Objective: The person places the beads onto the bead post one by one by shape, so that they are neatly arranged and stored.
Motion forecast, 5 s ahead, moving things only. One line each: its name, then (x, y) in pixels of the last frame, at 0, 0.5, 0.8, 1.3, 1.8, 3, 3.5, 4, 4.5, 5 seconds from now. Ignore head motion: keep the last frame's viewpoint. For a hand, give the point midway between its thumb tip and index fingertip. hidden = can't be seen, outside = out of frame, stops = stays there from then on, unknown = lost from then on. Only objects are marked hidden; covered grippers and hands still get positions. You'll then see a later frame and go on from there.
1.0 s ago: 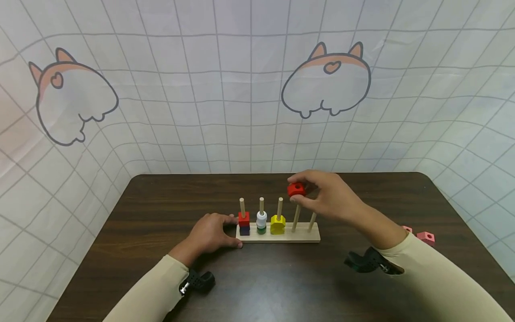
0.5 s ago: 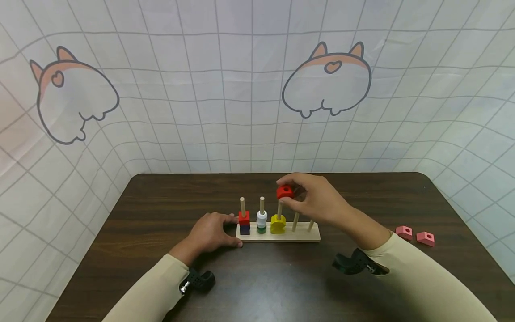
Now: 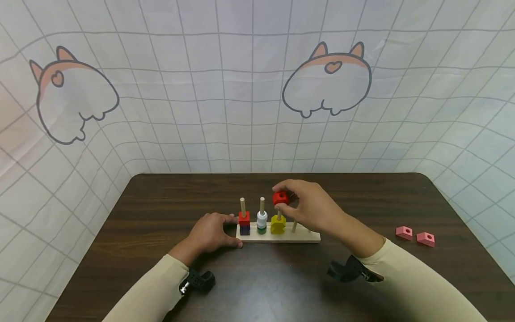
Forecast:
red wooden bead: (280, 198) (280, 204) (280, 205) (280, 209) (279, 214) stops
right hand: (274, 200) (274, 204) (275, 202) (281, 197) (281, 202) (321, 183) (344, 196) (370, 216) (388, 231) (394, 229)

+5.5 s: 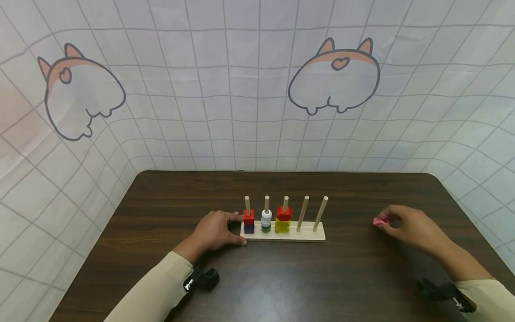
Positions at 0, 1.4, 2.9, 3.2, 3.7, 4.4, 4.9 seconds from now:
pink trapezoid bead: (381, 222) (333, 190) (304, 202) (302, 207) (301, 213) (298, 223) (297, 228)
right hand: (374, 222) (331, 192) (302, 201) (300, 204) (301, 207) (299, 223) (299, 225)

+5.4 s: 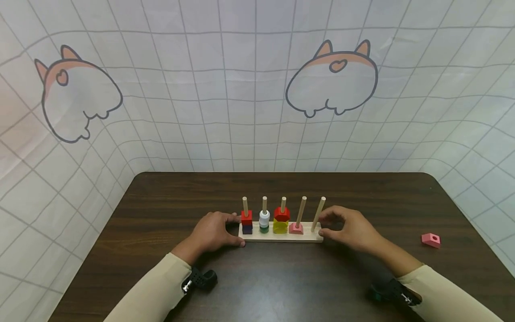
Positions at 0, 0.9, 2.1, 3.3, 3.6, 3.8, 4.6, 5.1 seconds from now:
pink trapezoid bead: (430, 240) hidden (430, 238) (370, 211) (358, 203) (351, 198) (327, 192) (312, 191)
right hand: (316, 224) (379, 217) (414, 234) (364, 210) (352, 202) (346, 199) (325, 193) (311, 192)

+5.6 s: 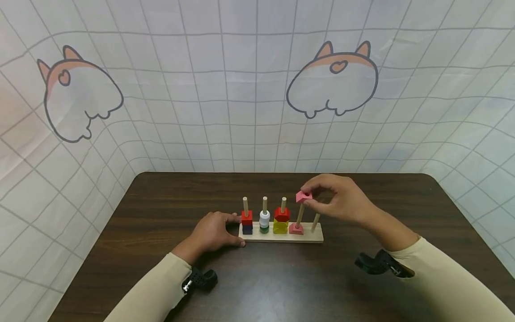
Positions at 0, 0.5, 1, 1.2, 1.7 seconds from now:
pink trapezoid bead: (303, 197) (301, 203) (300, 211) (298, 215) (297, 222)
right hand: (303, 197) (300, 202) (299, 206) (298, 209) (298, 222)

